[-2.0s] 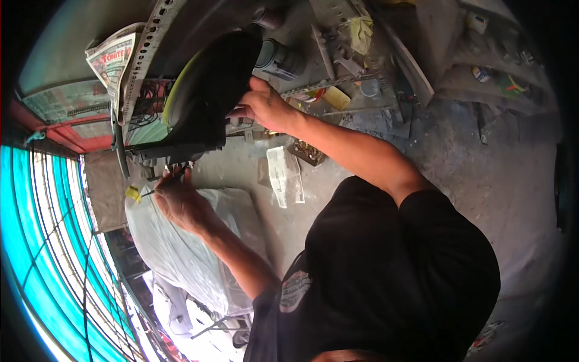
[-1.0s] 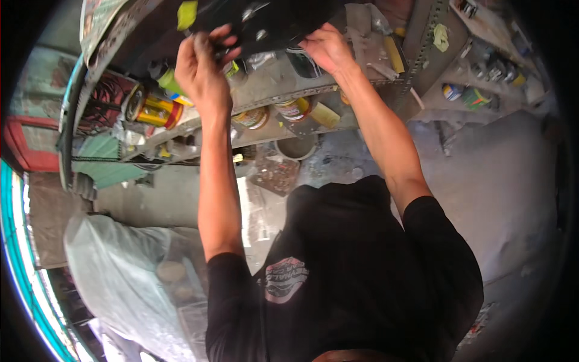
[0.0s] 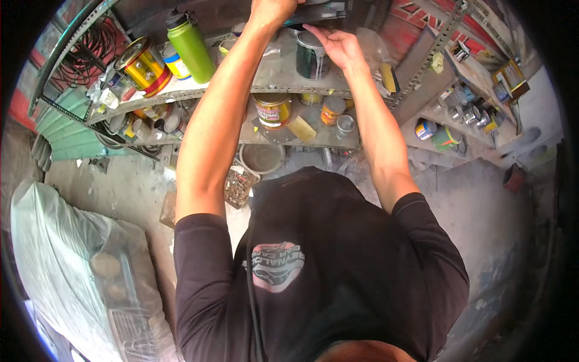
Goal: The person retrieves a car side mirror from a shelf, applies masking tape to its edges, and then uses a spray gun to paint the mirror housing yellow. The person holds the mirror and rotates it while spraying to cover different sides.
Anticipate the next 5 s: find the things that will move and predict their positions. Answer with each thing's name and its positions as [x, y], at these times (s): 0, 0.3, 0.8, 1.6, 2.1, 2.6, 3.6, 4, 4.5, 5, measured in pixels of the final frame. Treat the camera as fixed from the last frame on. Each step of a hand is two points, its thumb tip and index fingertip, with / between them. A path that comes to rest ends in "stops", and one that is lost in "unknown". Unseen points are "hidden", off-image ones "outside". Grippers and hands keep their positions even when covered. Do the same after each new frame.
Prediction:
black car side mirror: [318, 9] [327, 8] [329, 9] [326, 15] [327, 11] [330, 17] [317, 22] [317, 29] [324, 34] [303, 20]
left hand: outside outside outside outside outside outside outside/[302, 5] [295, 7]/[300, 19] [297, 25]/[298, 35] [284, 30]/[277, 34]
right hand: [331, 36]/[319, 18] [331, 36]/[318, 18] [332, 38]/[318, 23] [330, 40]/[316, 26] [314, 48]/[315, 26] [317, 53]/[317, 29] [316, 59]/[317, 38] [322, 67]/[324, 46] [314, 126]/[316, 102] [306, 170]/[301, 150]

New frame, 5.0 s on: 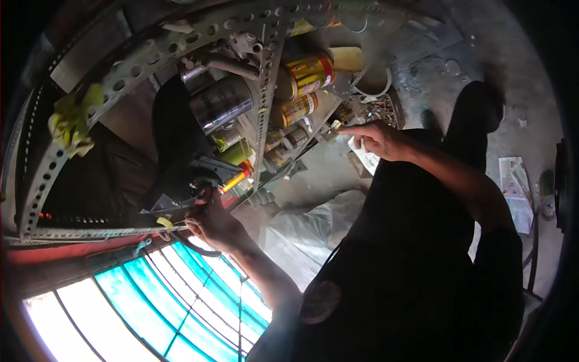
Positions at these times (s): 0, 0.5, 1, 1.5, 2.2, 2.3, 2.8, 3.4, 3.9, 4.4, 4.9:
black car side mirror: [179, 152] [170, 158] [169, 163] [172, 159] [178, 157] [179, 157] [175, 159] [175, 157] [179, 150] stops
left hand: [196, 207]/[201, 205] [200, 201]/[184, 218] [198, 211]/[189, 219] [202, 215]/[193, 214] [213, 210]/[213, 206] [213, 209]/[213, 206] [209, 209]/[200, 213] [208, 208]/[200, 208] [207, 205]/[196, 207] [203, 207]/[189, 206] [197, 209]/[199, 199]
right hand: [368, 143]/[342, 133] [391, 141]/[374, 133] [394, 148]/[384, 144] [396, 145]/[386, 142] [399, 145]/[389, 141] [399, 144]/[389, 140] [398, 147]/[387, 143] [294, 168]/[272, 158] [238, 146]/[213, 127] [239, 143]/[218, 134] [238, 144]/[217, 133]

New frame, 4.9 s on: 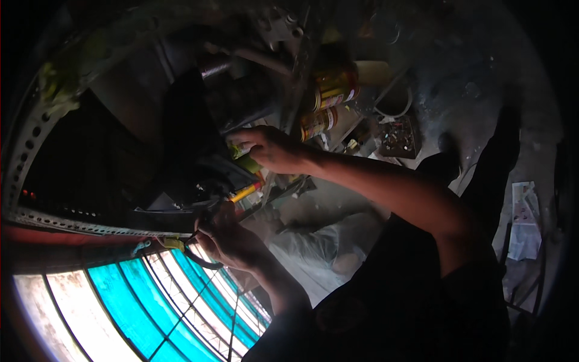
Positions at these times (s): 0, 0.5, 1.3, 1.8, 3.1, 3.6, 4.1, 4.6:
left hand: [200, 219]/[204, 207] [195, 222]/[198, 209] [205, 212]/[193, 215] [207, 212]/[191, 213] [206, 207]/[189, 208] [211, 206]/[193, 208] [209, 206]/[195, 212] [200, 216]/[199, 210]
right hand: [253, 151]/[232, 136] [251, 144]/[228, 131] [251, 158]/[225, 131] [245, 160]/[224, 134] [221, 112]/[210, 95] [219, 114]/[210, 95] [219, 115]/[209, 96] [219, 109]/[209, 96]

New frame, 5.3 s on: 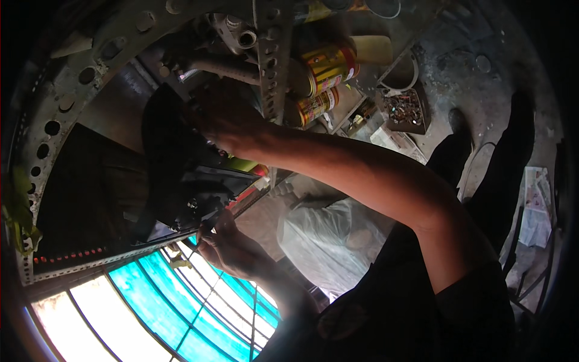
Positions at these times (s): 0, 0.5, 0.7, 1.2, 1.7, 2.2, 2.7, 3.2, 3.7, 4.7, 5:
black car side mirror: [176, 165] [176, 164] [178, 162] [177, 167] [184, 167] [180, 164] [172, 167] [173, 167] [166, 168] [166, 168] [162, 174]
left hand: [201, 232]/[201, 222] [201, 234]/[204, 221] [217, 224]/[202, 219] [208, 232]/[212, 221] [211, 231]/[224, 218] [205, 240]/[222, 224] [189, 245]/[191, 230] [188, 241]/[193, 231] [181, 240]/[186, 234] [183, 243]/[187, 234] [183, 248]/[185, 238]
right hand: [203, 121]/[188, 105] [193, 122]/[187, 107] [196, 122]/[187, 100] [193, 115]/[188, 95] [190, 111]/[193, 97] [197, 116]/[192, 105] [209, 120]/[198, 116] [223, 152]/[203, 135] [213, 165]/[180, 142] [215, 159]/[180, 127] [212, 160]/[180, 138]

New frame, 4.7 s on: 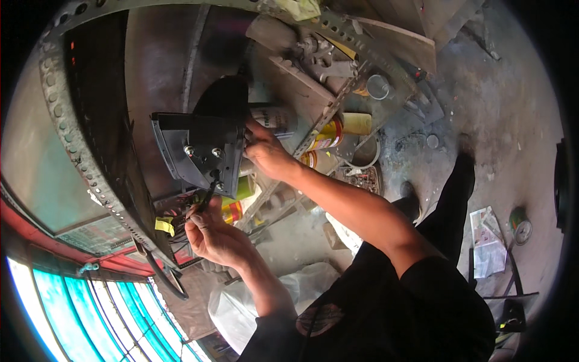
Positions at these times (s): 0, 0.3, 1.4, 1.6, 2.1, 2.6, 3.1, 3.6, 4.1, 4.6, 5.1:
black car side mirror: [210, 136] [204, 138] [208, 277] [237, 282] [252, 325] [246, 312] [287, 301] [314, 271] [285, 277] [295, 272] [301, 283]
left hand: [189, 217]/[198, 209] [193, 219]/[198, 209] [141, 298]/[148, 293] [162, 300]/[169, 296] [177, 340]/[183, 333] [192, 326]/[198, 322] [246, 296]/[251, 296] [287, 258]/[282, 254] [265, 252]/[259, 244] [277, 249]/[277, 240] [288, 273]/[291, 267]
right hand: [247, 154]/[230, 115] [244, 153]/[225, 123] [273, 272]/[253, 235] [309, 276]/[282, 258] [355, 297]/[328, 302] [335, 270]/[311, 278] [246, 298]/[233, 289] [270, 264]/[267, 260] [249, 258]/[249, 255] [267, 252]/[263, 248] [291, 207]/[288, 203]

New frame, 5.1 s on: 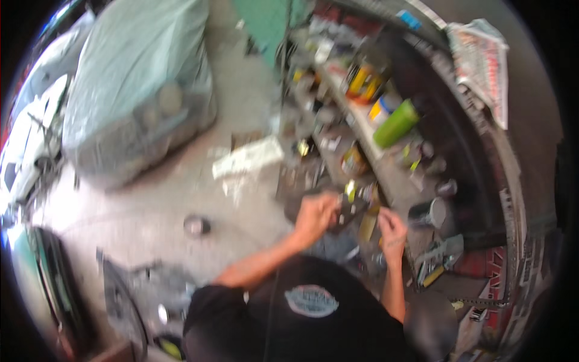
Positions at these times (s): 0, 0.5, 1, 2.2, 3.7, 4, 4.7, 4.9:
black car side mirror: [312, 204] [246, 185] [155, 134] [195, 31] [242, 16] [242, 13] [247, 8] [249, 7]
left hand: [335, 202]/[338, 204] [224, 169]/[229, 166] [136, 140]/[139, 140] [188, 24]/[190, 26] [242, 6]/[243, 8] stops
right hand: [383, 219]/[382, 213] [333, 208]/[330, 204] [293, 185]/[291, 184] outside outside outside [317, 38]/[318, 38] [316, 16]/[315, 17]

